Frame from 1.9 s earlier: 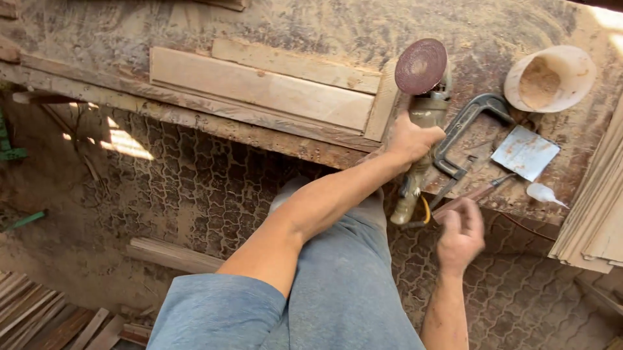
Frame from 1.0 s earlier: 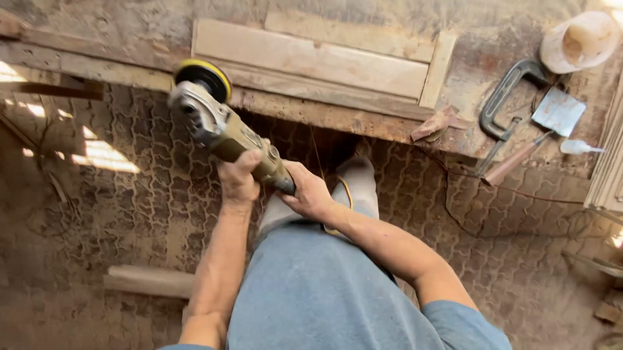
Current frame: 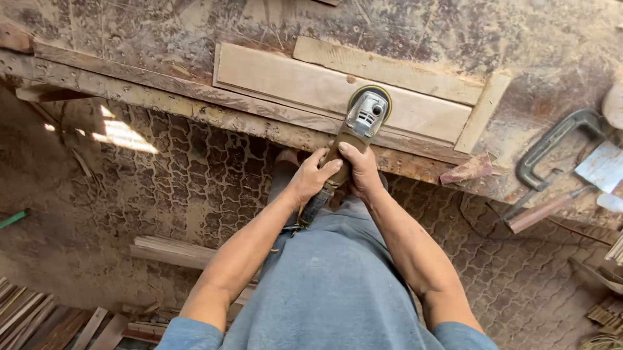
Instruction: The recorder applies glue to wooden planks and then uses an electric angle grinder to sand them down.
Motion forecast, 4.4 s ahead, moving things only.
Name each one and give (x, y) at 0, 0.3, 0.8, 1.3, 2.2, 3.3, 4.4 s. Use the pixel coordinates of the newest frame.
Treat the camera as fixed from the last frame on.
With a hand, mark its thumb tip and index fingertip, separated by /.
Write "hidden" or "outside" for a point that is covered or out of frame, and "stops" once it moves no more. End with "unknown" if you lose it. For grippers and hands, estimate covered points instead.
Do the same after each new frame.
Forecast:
angle grinder with sanding disc: (352, 139) (316, 131) (329, 129) (452, 142) (239, 120) (395, 139) (346, 147)
left hand: (339, 163)/(339, 155) (309, 152)/(305, 147) (321, 150)/(316, 146) (440, 159)/(429, 144) (233, 138)/(244, 136) (382, 156)/(370, 148) (338, 166)/(329, 168)
right hand: (342, 146)/(334, 142) (308, 139)/(306, 133) (319, 138)/(318, 131) (442, 154)/(432, 148) (234, 128)/(239, 117) (391, 145)/(378, 139) (340, 154)/(338, 143)

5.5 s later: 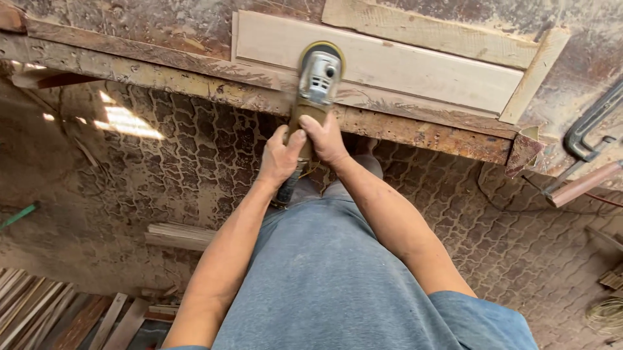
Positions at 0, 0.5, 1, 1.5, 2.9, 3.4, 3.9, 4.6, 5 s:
angle grinder with sanding disc: (311, 107) (361, 111) (242, 106) (363, 125) (344, 96) (427, 108) (247, 116) (283, 151) (274, 152)
long pale wooden plank: (375, 66) (375, 66) (375, 66) (375, 66) (375, 66) (375, 66) (375, 66) (365, 51) (369, 69)
left hand: (303, 132)/(298, 135) (346, 143)/(335, 133) (238, 129)/(250, 128) (355, 148)/(341, 149) (336, 118)/(331, 117) (415, 133)/(398, 123) (280, 142)/(254, 120) (305, 160)/(285, 149) (291, 161)/(272, 150)
right hand: (304, 118)/(303, 108) (357, 128)/(347, 125) (236, 116)/(240, 102) (357, 137)/(353, 125) (339, 103)/(335, 97) (425, 122)/(414, 118) (255, 137)/(255, 117) (432, 63)/(465, 42) (403, 89)/(406, 92)

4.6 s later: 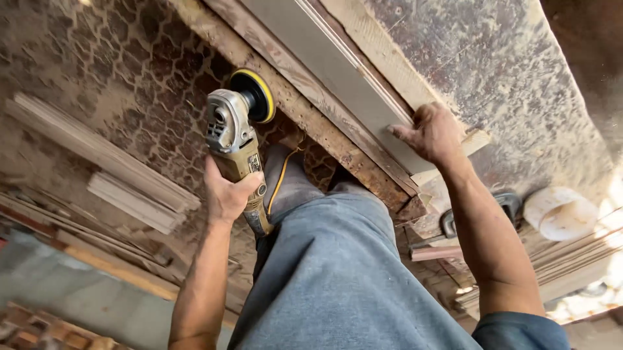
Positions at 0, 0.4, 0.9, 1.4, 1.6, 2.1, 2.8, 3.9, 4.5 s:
angle grinder with sanding disc: (237, 151) (226, 147) (251, 137) (251, 143) (249, 143) (249, 143) (247, 138) stops
long pale wooden plank: (346, 78) (339, 100) (334, 119) (326, 121) (320, 122) (314, 121) stops
left hand: (257, 173)/(238, 147) (244, 169)/(223, 142) (257, 162)/(235, 135) (240, 145)/(270, 140) (239, 145)/(269, 138) (241, 146)/(267, 139) (239, 139)/(263, 131) (256, 163)/(236, 139) (256, 162)/(235, 136)
right hand: (392, 132)/(419, 131) (366, 145)/(364, 144) (347, 153)/(351, 151) (338, 155)/(340, 148) (332, 154)/(333, 146) (326, 153)/(329, 148) stops

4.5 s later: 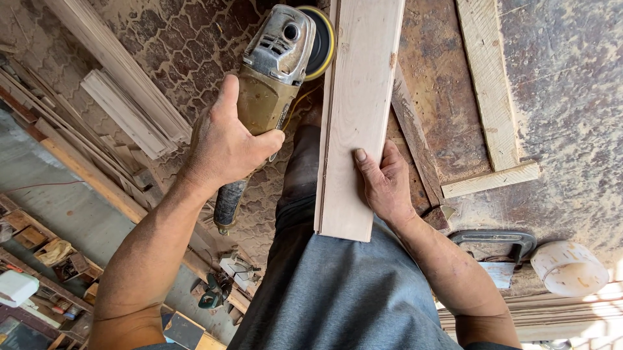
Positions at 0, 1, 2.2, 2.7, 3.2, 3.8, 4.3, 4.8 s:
angle grinder with sanding disc: (267, 97) (298, 96) (295, 98) (301, 100) (309, 115) (328, 117) (347, 146) (259, 122)
long pale wooden plank: (358, 109) (357, 101) (353, 97) (354, 96) (356, 95) (362, 102) (369, 68) (377, 33)
left hand: (274, 134)/(256, 89) (297, 137)/(275, 89) (291, 140)/(269, 90) (296, 144)/(273, 92) (301, 158)/(281, 107) (322, 159)/(305, 113) (330, 186)/(323, 145) (263, 164)/(235, 112)
right hand: (359, 152)/(361, 143) (368, 162)/(382, 134) (374, 164)/(388, 129) (374, 162)/(387, 125) (375, 161)/(389, 126) (393, 163)/(395, 140) (411, 160)/(405, 145) (411, 155)/(456, 134)

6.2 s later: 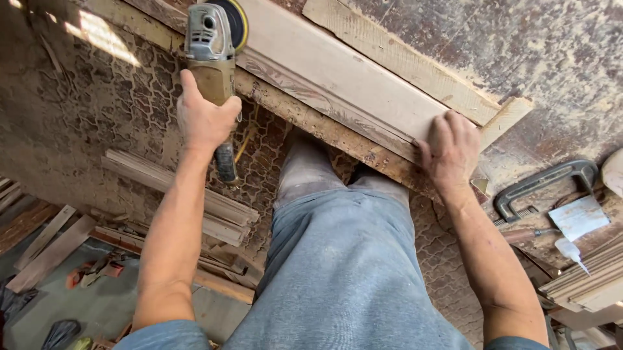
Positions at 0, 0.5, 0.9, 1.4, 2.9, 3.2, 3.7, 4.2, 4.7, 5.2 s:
angle grinder with sanding disc: (212, 76) (369, 133) (374, 143) (209, 69) outside outside outside (210, 131) (340, 146) (343, 143)
long pale wooden plank: (341, 78) (325, 60) (325, 60) (345, 55) outside outside stops
short pinkish wooden plank: hidden hidden hidden outside outside outside outside (389, 99) (387, 121) (387, 121)
left hand: (231, 100)/(203, 74) (346, 163)/(345, 137) (365, 178)/(359, 148) (221, 94)/(185, 56) outside outside (6, 60)/(28, 33) (222, 158)/(218, 116) (341, 176)/(329, 143) (333, 159)/(332, 147)
right hand: (419, 140)/(440, 115) (482, 119)/(491, 106) (453, 129)/(469, 112) (423, 131)/(447, 94) outside outside outside (382, 133)/(403, 95) (345, 187)/(348, 160) (342, 150)/(342, 133)

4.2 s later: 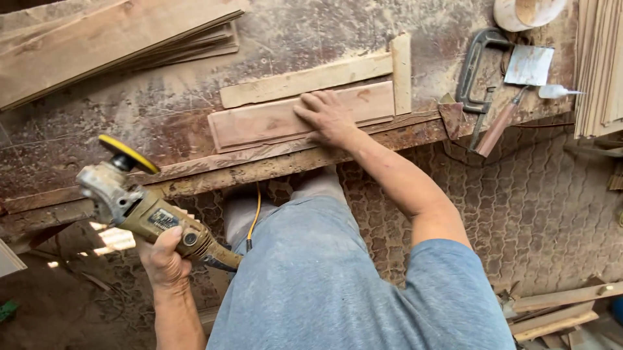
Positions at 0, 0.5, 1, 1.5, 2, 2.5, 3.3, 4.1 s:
angle grinder with sanding disc: (156, 216) (271, 166) (281, 165) (360, 150) (261, 172) (223, 177) (355, 144) (236, 164)
left hand: (175, 229)/(158, 203) (289, 187)/(263, 171) (279, 182)/(280, 176) (351, 169)/(341, 159) (259, 195)/(260, 191) (217, 198)/(226, 192) (349, 164)/(339, 165) (235, 185)/(230, 185)
right hand: (309, 140)/(295, 104) (301, 194)/(293, 175) (279, 170)/(276, 161) (355, 156)/(343, 152) (259, 183)/(257, 178) (219, 187)/(219, 181) (353, 153)/(344, 148) (230, 173)/(229, 164)

